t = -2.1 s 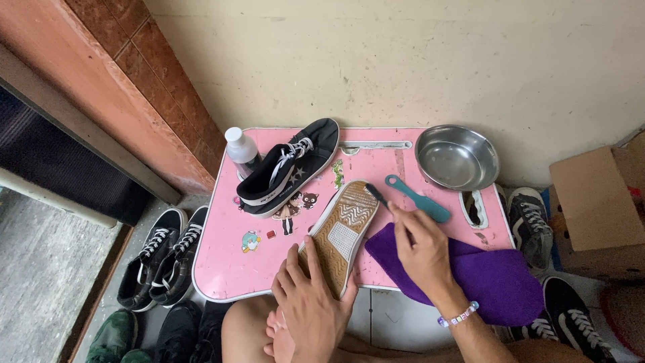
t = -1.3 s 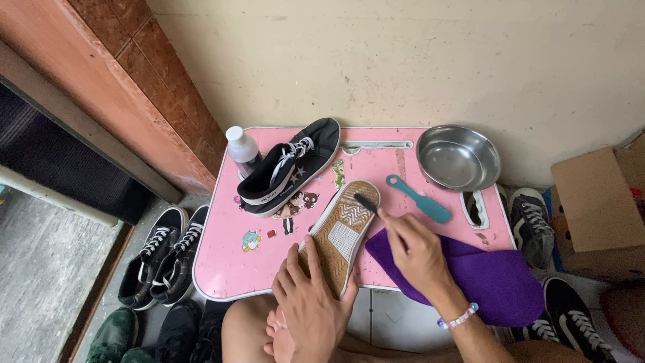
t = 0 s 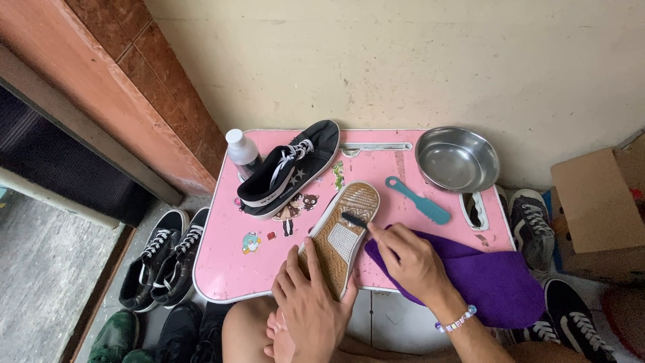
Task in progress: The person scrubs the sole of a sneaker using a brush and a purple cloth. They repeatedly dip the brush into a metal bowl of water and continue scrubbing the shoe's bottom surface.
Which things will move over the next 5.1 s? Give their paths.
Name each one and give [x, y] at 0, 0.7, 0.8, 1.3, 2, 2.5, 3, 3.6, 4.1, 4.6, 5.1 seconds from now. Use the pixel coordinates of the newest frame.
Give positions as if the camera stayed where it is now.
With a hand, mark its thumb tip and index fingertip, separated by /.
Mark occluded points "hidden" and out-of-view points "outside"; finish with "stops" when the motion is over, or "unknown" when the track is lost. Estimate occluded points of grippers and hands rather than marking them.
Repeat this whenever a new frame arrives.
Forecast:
sneaker with tan and white rubber sole: [335, 246] [334, 246] [334, 246] [334, 246] [334, 246] [335, 246] [335, 246] [334, 247] [335, 246] [335, 246] [321, 242]
black toothbrush: [375, 232] [376, 232] [378, 232] [381, 228] [383, 228] [382, 228] [375, 237] [385, 227] [387, 224] [382, 231] [383, 233]
left hand: [355, 272]/[306, 239] [357, 271]/[306, 239] [355, 270]/[306, 239] [355, 271]/[305, 239] [355, 271]/[305, 239] [355, 271]/[305, 239] [356, 272]/[306, 239] [355, 270]/[305, 239] [355, 270]/[306, 239] [355, 271]/[305, 239] [341, 263]/[298, 223]
right hand: [380, 239]/[369, 224] [380, 238]/[370, 224] [380, 236]/[373, 226] [383, 232]/[377, 219] [385, 231]/[377, 221] [385, 230]/[379, 220] [378, 239]/[373, 235] [388, 229]/[382, 219] [390, 227]/[384, 218] [385, 232]/[378, 225] [384, 234]/[378, 227]

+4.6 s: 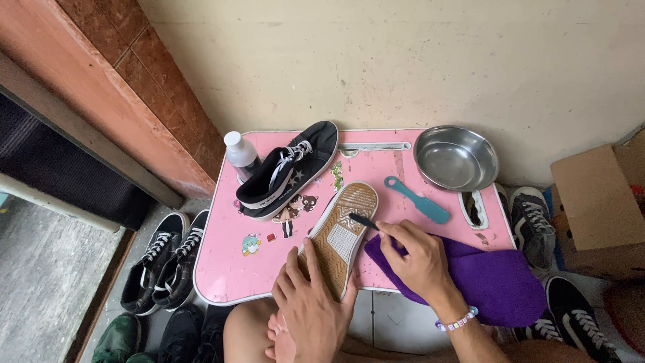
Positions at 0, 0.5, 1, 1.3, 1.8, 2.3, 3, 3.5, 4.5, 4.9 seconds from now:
sneaker with tan and white rubber sole: [335, 247] [320, 243] [320, 244] [319, 244] [320, 244] [320, 245] [320, 244] [320, 245] [345, 249] [346, 249]
left hand: [355, 271]/[305, 240] [340, 263]/[297, 224] [341, 260]/[298, 228] [342, 263]/[298, 228] [340, 261]/[299, 228] [341, 263]/[297, 228] [341, 264]/[298, 228] [342, 267]/[296, 229] [361, 284]/[315, 238] [362, 287]/[316, 239]

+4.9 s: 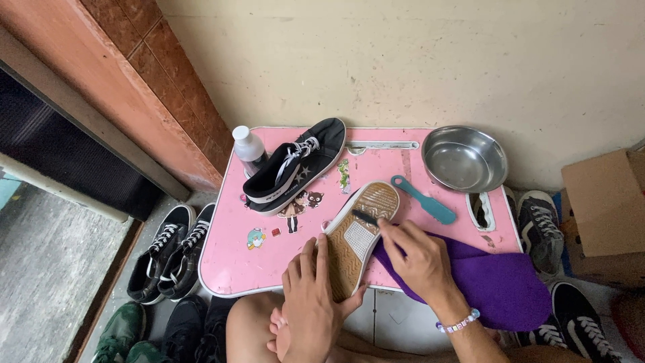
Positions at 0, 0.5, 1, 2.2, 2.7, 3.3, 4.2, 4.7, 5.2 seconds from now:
black toothbrush: [384, 228] [386, 225] [387, 224] [389, 223] [391, 223] [394, 221] [402, 215] [396, 219] [390, 224]
right hand: [383, 231]/[379, 219] [385, 230]/[380, 219] [387, 228]/[382, 217] [388, 228]/[383, 217] [391, 226]/[388, 218] [394, 224]/[391, 215] [402, 218]/[399, 208] [395, 224]/[391, 218] [389, 229]/[385, 224]

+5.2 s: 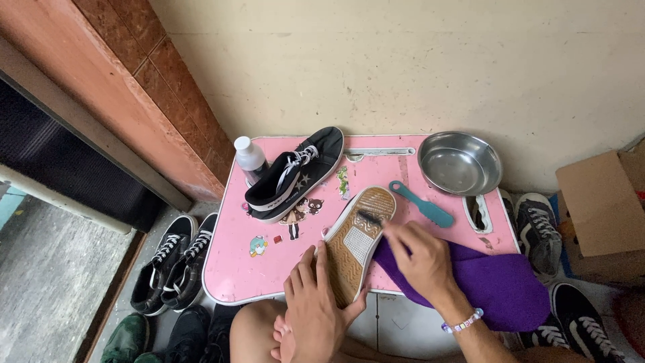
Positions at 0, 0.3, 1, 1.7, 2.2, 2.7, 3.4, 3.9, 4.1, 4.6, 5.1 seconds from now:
black toothbrush: [389, 228] [390, 226] [383, 233] [389, 227] [390, 226] [399, 219] [404, 215] [405, 213] [402, 215] [395, 221] [391, 226]
right hand: [388, 233]/[385, 228] [390, 231]/[386, 224] [382, 238]/[377, 226] [387, 234]/[383, 227] [389, 232]/[386, 224] [399, 224]/[394, 218] [403, 219]/[402, 207] [404, 217]/[404, 205] [402, 221]/[396, 213] [393, 225]/[390, 215] [388, 230]/[386, 222]

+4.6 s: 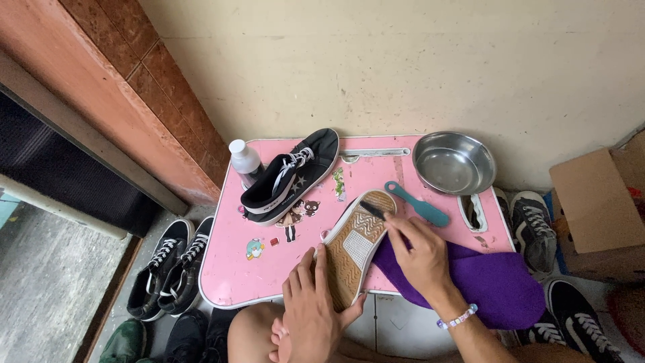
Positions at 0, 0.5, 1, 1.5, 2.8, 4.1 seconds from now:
black toothbrush: [391, 222] [387, 227] [383, 230] [385, 229] [397, 218] [405, 223]
right hand: [389, 226]/[386, 216] [384, 231]/[383, 223] [381, 233]/[379, 223] [383, 232]/[380, 223] [396, 223]/[392, 221] [406, 229]/[405, 220]

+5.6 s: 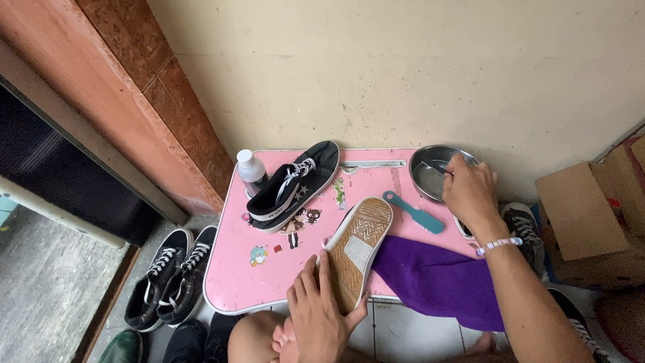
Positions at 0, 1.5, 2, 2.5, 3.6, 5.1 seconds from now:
black toothbrush: [448, 172] [462, 190] [459, 195] [460, 201] [446, 214] [395, 239]
right hand: [451, 177]/[450, 171] [478, 182]/[466, 191] [475, 203]/[463, 194] [464, 214]/[467, 205] [446, 224]/[444, 218] [397, 248]/[400, 249]

